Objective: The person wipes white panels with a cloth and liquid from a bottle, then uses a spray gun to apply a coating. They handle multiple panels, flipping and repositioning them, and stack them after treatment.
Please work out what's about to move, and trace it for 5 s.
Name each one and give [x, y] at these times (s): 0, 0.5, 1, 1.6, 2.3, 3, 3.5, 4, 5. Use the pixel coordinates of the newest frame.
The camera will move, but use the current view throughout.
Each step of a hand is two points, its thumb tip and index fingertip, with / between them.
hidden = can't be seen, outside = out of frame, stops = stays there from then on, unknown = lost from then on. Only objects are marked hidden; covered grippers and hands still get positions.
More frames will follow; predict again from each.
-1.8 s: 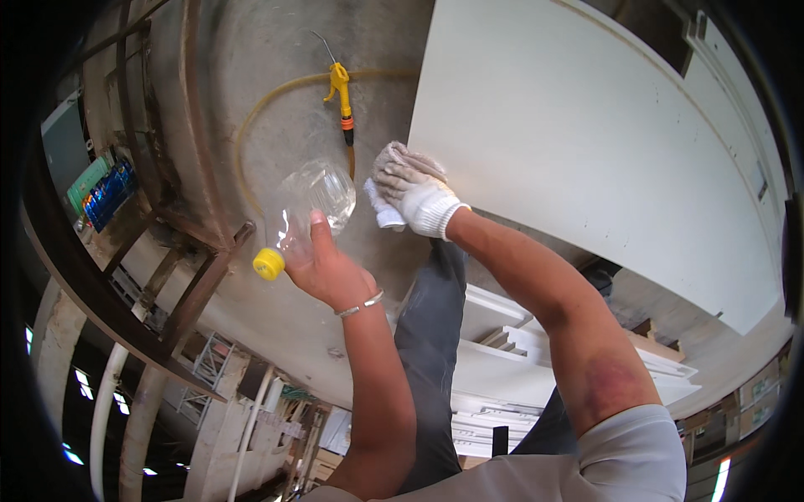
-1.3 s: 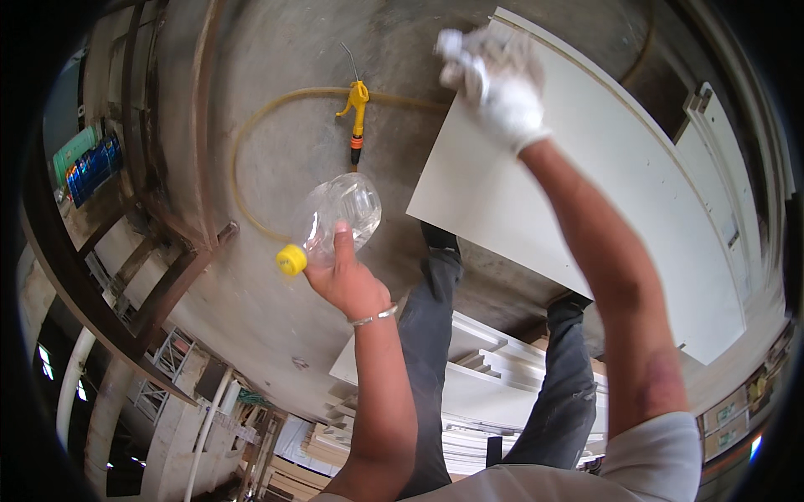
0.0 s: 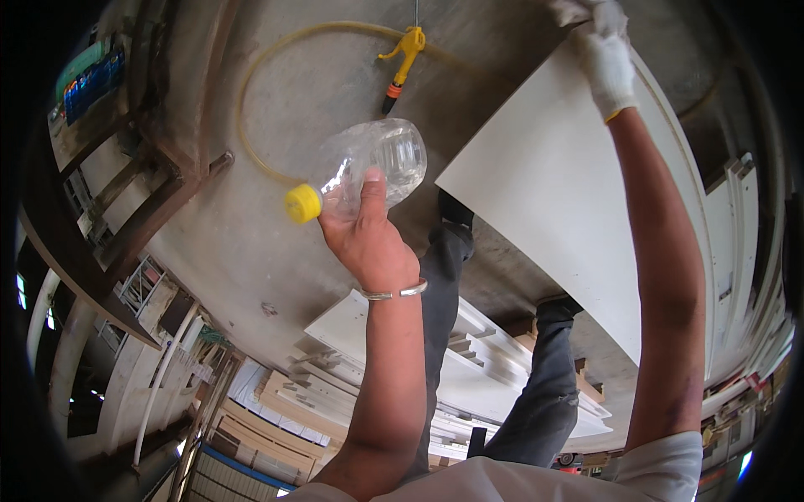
clear plastic bottle with yellow cap: [364, 169] [329, 163] [335, 157] [364, 163] [366, 171] [524, 156] [630, 224] [637, 231] [568, 184]
stained white cloth: [582, 13] [449, 195] [444, 182] [438, 190] [468, 190] [590, 140] [649, 215] [704, 224] [602, 38]
left hand: [370, 174]/[342, 173] [352, 171]/[329, 175] [356, 166]/[330, 168] [366, 162]/[343, 164] [368, 168]/[346, 169] [412, 148]/[378, 138] [539, 190]/[519, 160] [547, 218]/[540, 189] [544, 208]/[520, 180]
right hand: [578, 45]/[570, 28] [456, 207]/[443, 188] [442, 208]/[429, 176] [442, 229]/[425, 197] [467, 219]/[453, 196] [616, 177]/[611, 146] [662, 238]/[669, 217] [689, 220]/[704, 210] [569, 40]/[576, 15]

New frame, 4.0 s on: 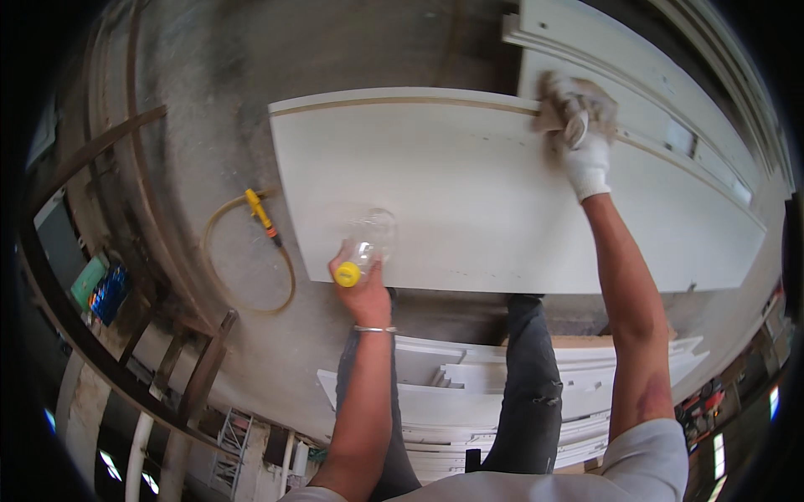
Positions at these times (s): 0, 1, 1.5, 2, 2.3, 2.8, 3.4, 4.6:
clear plastic bottle with yellow cap: [366, 243] [309, 254] [305, 250] [300, 248] [309, 246] [345, 247] [362, 246] [362, 246]
stained white cloth: [574, 110] [301, 108] [279, 114] [272, 87] [502, 66] [550, 124] [529, 255] [638, 134]
left hand: [379, 259]/[351, 247] [359, 258]/[332, 253] [357, 262]/[328, 252] [353, 258]/[323, 248] [362, 254]/[330, 244] [350, 259]/[330, 253] [469, 224]/[453, 197] [576, 129]/[544, 108]
right hand: [554, 126]/[562, 97] [288, 137]/[281, 112] [274, 138]/[265, 115] [274, 74]/[276, 67] [492, 97]/[494, 64] [538, 145]/[536, 114] [538, 269]/[530, 265] [637, 146]/[637, 130]

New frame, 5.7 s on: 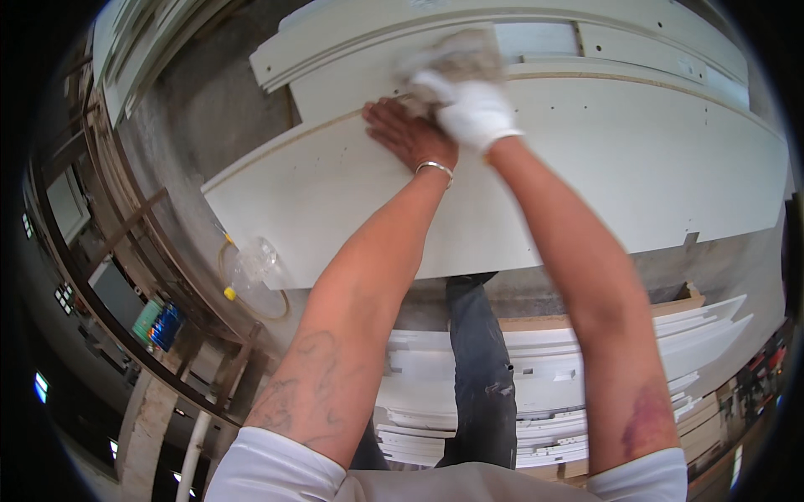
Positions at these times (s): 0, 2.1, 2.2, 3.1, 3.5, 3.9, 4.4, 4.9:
clear plastic bottle with yellow cap: [254, 266] [447, 172] [455, 169] [468, 160] stops
stained white cloth: [450, 73] [586, 62] [586, 63] [640, 72] [745, 110] [762, 120] [715, 96] [669, 87]
left hand: [432, 111]/[383, 99] [438, 186]/[404, 176] [440, 184]/[406, 174] [584, 138]/[509, 94] [561, 145]/[490, 98] [560, 148]/[486, 103] [570, 148]/[497, 99] [575, 139]/[510, 92]
right hand: [446, 101]/[435, 78] [585, 84]/[586, 51] [583, 85]/[582, 53] [645, 97]/[641, 76] [737, 112]/[737, 97] [757, 118]/[754, 108] [704, 103]/[710, 88] [661, 108]/[661, 86]

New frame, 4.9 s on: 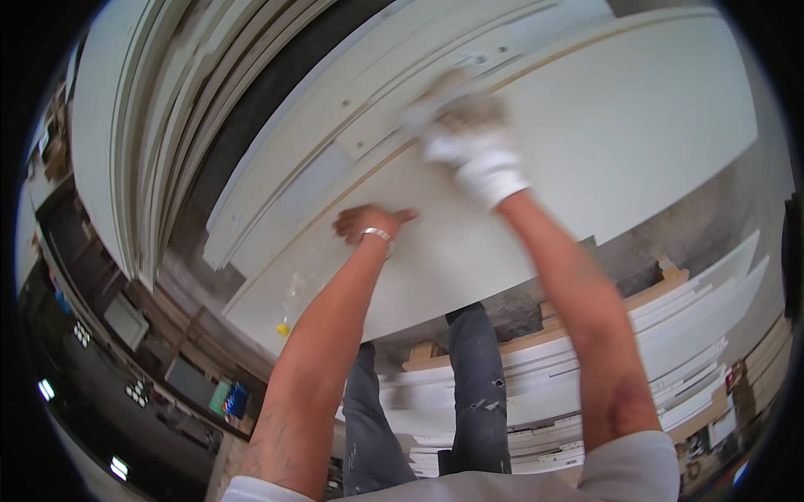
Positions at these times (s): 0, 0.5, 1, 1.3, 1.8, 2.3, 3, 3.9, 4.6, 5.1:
clear plastic bottle with yellow cap: [297, 301] [297, 301] [299, 302] [299, 316] [309, 360] [287, 425] [181, 439] [133, 373] stops
stained white cloth: [450, 115] [333, 197] [270, 289] [275, 321] [265, 393] [261, 449] [173, 455] [127, 383] stops
left hand: [409, 214]/[337, 213] [421, 261]/[380, 237] [337, 295]/[308, 283] [330, 302]/[311, 294] [321, 339]/[323, 331] [294, 412]/[290, 389] [180, 414]/[172, 408] [134, 351]/[134, 348] [281, 390]/[282, 381] [269, 384]/[267, 378]
right hand: [446, 150]/[438, 123] [379, 188]/[369, 163] [308, 255]/[310, 240] [312, 325]/[311, 297] [306, 394]/[285, 373] [277, 447]/[262, 437] [259, 432]/[251, 415] [291, 451]/[293, 438] [316, 454]/[322, 442] [434, 385]/[433, 384]

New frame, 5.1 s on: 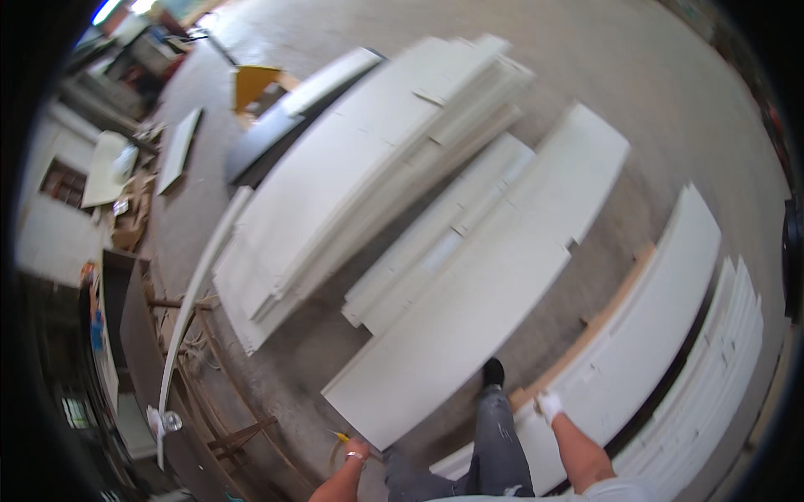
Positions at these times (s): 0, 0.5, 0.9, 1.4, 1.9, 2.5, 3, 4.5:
long white notched panel: [492, 282] [492, 282] [492, 282] [516, 272] [533, 257] [535, 256] [629, 270] [648, 302]
left hand: [372, 441]/[368, 440] [454, 422]/[450, 417] [452, 400]/[449, 400] [489, 345]/[497, 355] [496, 356]/[497, 359] [461, 349]/[459, 350] [486, 376]/[484, 371] [657, 153]/[652, 156]
right hand: [535, 397]/[534, 397] [530, 351]/[528, 351] [562, 351]/[558, 354] [584, 226]/[583, 232] [599, 220]/[599, 223] [596, 196]/[597, 204] [698, 219]/[699, 229] [688, 436]/[683, 438]

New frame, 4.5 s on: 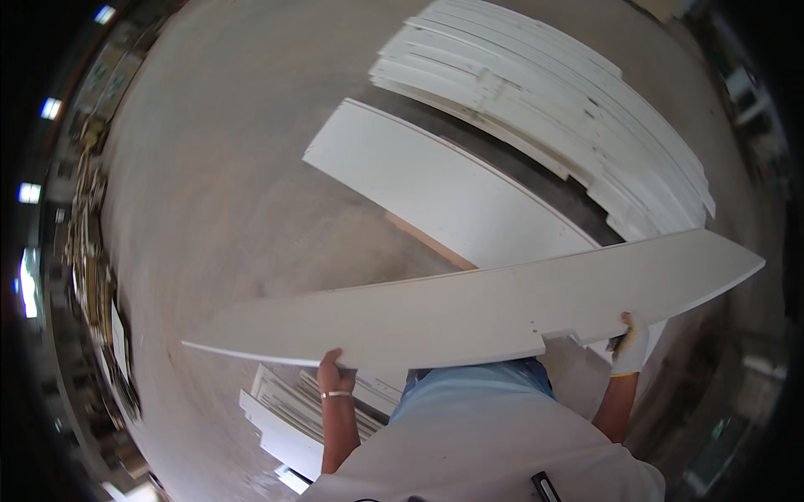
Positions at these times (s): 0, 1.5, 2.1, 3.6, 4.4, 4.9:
long white notched panel: [484, 314] [564, 231] [524, 240] [527, 245] [514, 243] [512, 219]
left hand: [338, 349]/[338, 343] [548, 216]/[538, 210] [540, 204]/[533, 196] [536, 220]/[534, 200] [515, 321]/[510, 304] [529, 402]/[519, 399]
right hand: [628, 312]/[627, 314] [623, 288]/[613, 290] [553, 360]/[549, 358] [535, 322]/[531, 323] [545, 318]/[533, 320] [551, 293]/[541, 300]

